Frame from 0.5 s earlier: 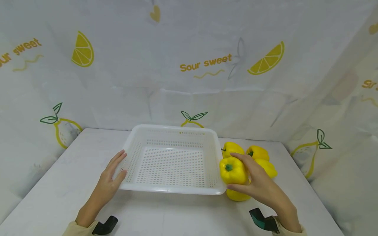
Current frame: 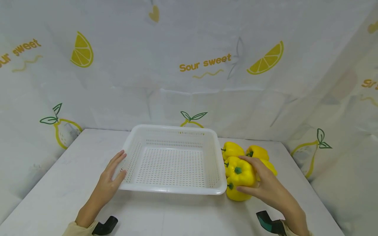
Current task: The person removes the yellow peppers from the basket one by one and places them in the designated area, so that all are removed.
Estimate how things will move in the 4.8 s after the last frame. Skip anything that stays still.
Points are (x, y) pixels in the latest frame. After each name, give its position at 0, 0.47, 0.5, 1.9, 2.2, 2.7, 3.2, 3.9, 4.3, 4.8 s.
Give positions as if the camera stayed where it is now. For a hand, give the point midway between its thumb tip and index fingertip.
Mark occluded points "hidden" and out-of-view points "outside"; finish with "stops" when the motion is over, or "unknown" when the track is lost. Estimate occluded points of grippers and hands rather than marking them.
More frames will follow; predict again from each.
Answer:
yellow bell pepper: (241, 172) (251, 173) (252, 173) (268, 178) (268, 181) (268, 184) (268, 188) (269, 191) stops
right hand: (243, 173) (251, 172) (252, 172) (271, 179) (271, 182) (272, 185) (272, 188) (272, 190) (274, 190) (275, 187)

